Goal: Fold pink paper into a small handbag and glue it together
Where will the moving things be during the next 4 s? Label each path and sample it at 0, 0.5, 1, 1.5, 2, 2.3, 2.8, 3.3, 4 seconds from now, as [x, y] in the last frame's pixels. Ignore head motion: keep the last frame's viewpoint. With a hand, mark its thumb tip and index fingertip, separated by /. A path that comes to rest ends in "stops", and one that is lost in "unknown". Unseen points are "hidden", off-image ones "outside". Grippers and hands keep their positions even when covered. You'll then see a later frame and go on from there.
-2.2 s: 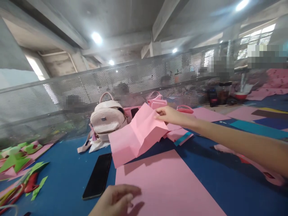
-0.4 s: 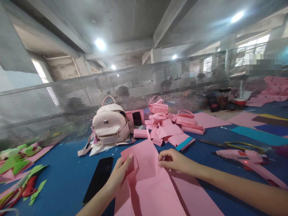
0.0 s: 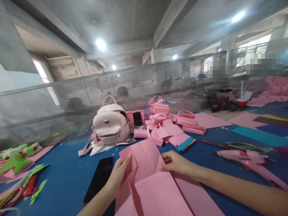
creased pink paper sheet: [151, 179] [152, 182] [153, 186] [152, 187] [183, 190] [178, 198] [175, 199] [175, 196] [174, 203]
left hand: [132, 154]/[132, 157] [138, 156]/[140, 156] [137, 157]/[139, 159] [137, 157]/[139, 158] [141, 180]/[151, 170] [146, 184]/[141, 184] [139, 188]/[133, 194] [136, 186]/[134, 197] [139, 189]/[138, 193]
right hand: [161, 169]/[161, 168] [158, 168]/[163, 165] [158, 173]/[164, 174] [158, 168]/[162, 168] [163, 167]/[163, 165] [153, 179]/[146, 174] [167, 185]/[162, 176] [166, 176]/[162, 174] [168, 187]/[165, 179]

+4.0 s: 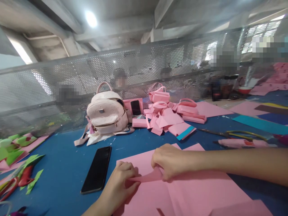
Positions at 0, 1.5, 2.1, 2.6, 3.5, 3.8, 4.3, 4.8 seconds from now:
creased pink paper sheet: [176, 193] [161, 180] [161, 182] [160, 179] [164, 179] [164, 178] [161, 178] [163, 176]
left hand: [139, 179]/[138, 183] [143, 151]/[142, 155] [151, 150]/[149, 152] [147, 150]/[144, 148] [148, 153]/[145, 147] [147, 152]/[145, 146] [144, 150]/[141, 146] [143, 150]/[138, 140]
right hand: [170, 178]/[167, 170] [165, 160]/[171, 157] [164, 160]/[166, 165] [162, 157]/[158, 157] [155, 155]/[153, 158] [153, 155]/[153, 156] [152, 157]/[156, 161] [153, 153]/[157, 155]

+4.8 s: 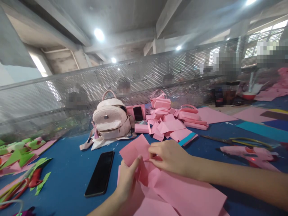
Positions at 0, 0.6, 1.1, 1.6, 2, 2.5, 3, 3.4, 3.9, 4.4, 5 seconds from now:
creased pink paper sheet: [162, 180] [162, 180] [155, 177] [156, 190] [159, 196] [154, 193] [159, 187] [148, 178] [137, 197] [132, 200] [142, 202]
left hand: [142, 154]/[139, 145] [146, 155]/[144, 150] [145, 151]/[142, 146] [149, 154]/[145, 147] [154, 166]/[149, 162] [152, 159]/[149, 155] [152, 154]/[149, 150] [147, 153]/[147, 149] [144, 175]/[140, 173] [145, 153]/[154, 149] [128, 204]/outside
right hand: [153, 157]/[157, 160] [149, 157]/[153, 151] [151, 157]/[155, 155] unknown

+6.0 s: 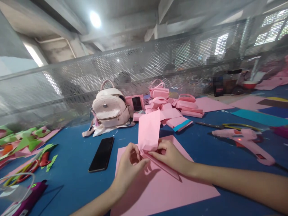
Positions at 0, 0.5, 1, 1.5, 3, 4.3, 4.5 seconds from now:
creased pink paper sheet: [151, 144] [152, 130] [145, 128] [145, 128] [144, 127] [137, 125] [140, 126]
left hand: [148, 158]/[139, 158] [148, 136]/[146, 139] [141, 132]/[141, 143] [146, 134]/[146, 143] [147, 138]/[148, 135] [138, 131]/[136, 135] [138, 131]/[138, 135]
right hand: [146, 153]/[144, 153] [145, 137]/[143, 135] [146, 136]/[144, 138] [144, 138]/[143, 139] [144, 138]/[146, 140] [152, 124]/[153, 120] [147, 131]/[146, 127]

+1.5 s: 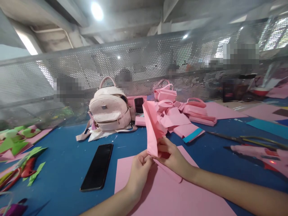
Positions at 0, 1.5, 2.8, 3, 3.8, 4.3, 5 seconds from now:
creased pink paper sheet: [154, 141] [153, 140] [143, 135] [146, 137] [150, 143] [153, 141] [153, 144]
left hand: [157, 152]/[156, 162] [158, 156]/[157, 150] [145, 144]/[142, 147] [145, 143]/[143, 148] [146, 150]/[145, 154] [147, 146]/[149, 147] [146, 150]/[146, 153]
right hand: [152, 154]/[151, 154] [155, 157]/[155, 158] [164, 136]/[162, 130] [157, 146]/[154, 138] [156, 151]/[158, 147] [157, 148]/[156, 143] [158, 151]/[157, 143]

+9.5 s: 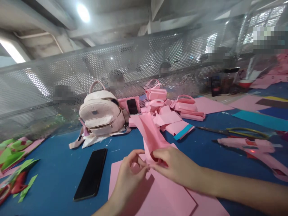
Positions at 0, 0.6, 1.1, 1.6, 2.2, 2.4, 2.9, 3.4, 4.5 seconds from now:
creased pink paper sheet: [155, 165] [150, 161] [145, 173] [149, 181] [151, 189] [151, 188] [153, 188] [155, 187] [146, 163]
left hand: [150, 164]/[147, 153] [142, 155]/[135, 124] [133, 160]/[133, 158] [150, 168]/[137, 167] [150, 185]/[143, 166] [149, 187]/[143, 167] [151, 188]/[142, 165] [150, 182]/[144, 162] [138, 168]/[141, 173]
right hand: [151, 164]/[160, 168] [159, 160]/[156, 162] [171, 153]/[161, 149] [165, 171]/[164, 172] [169, 182]/[163, 186] [168, 182]/[163, 185] [165, 183]/[164, 187] [162, 170]/[156, 159] [159, 159]/[160, 164]

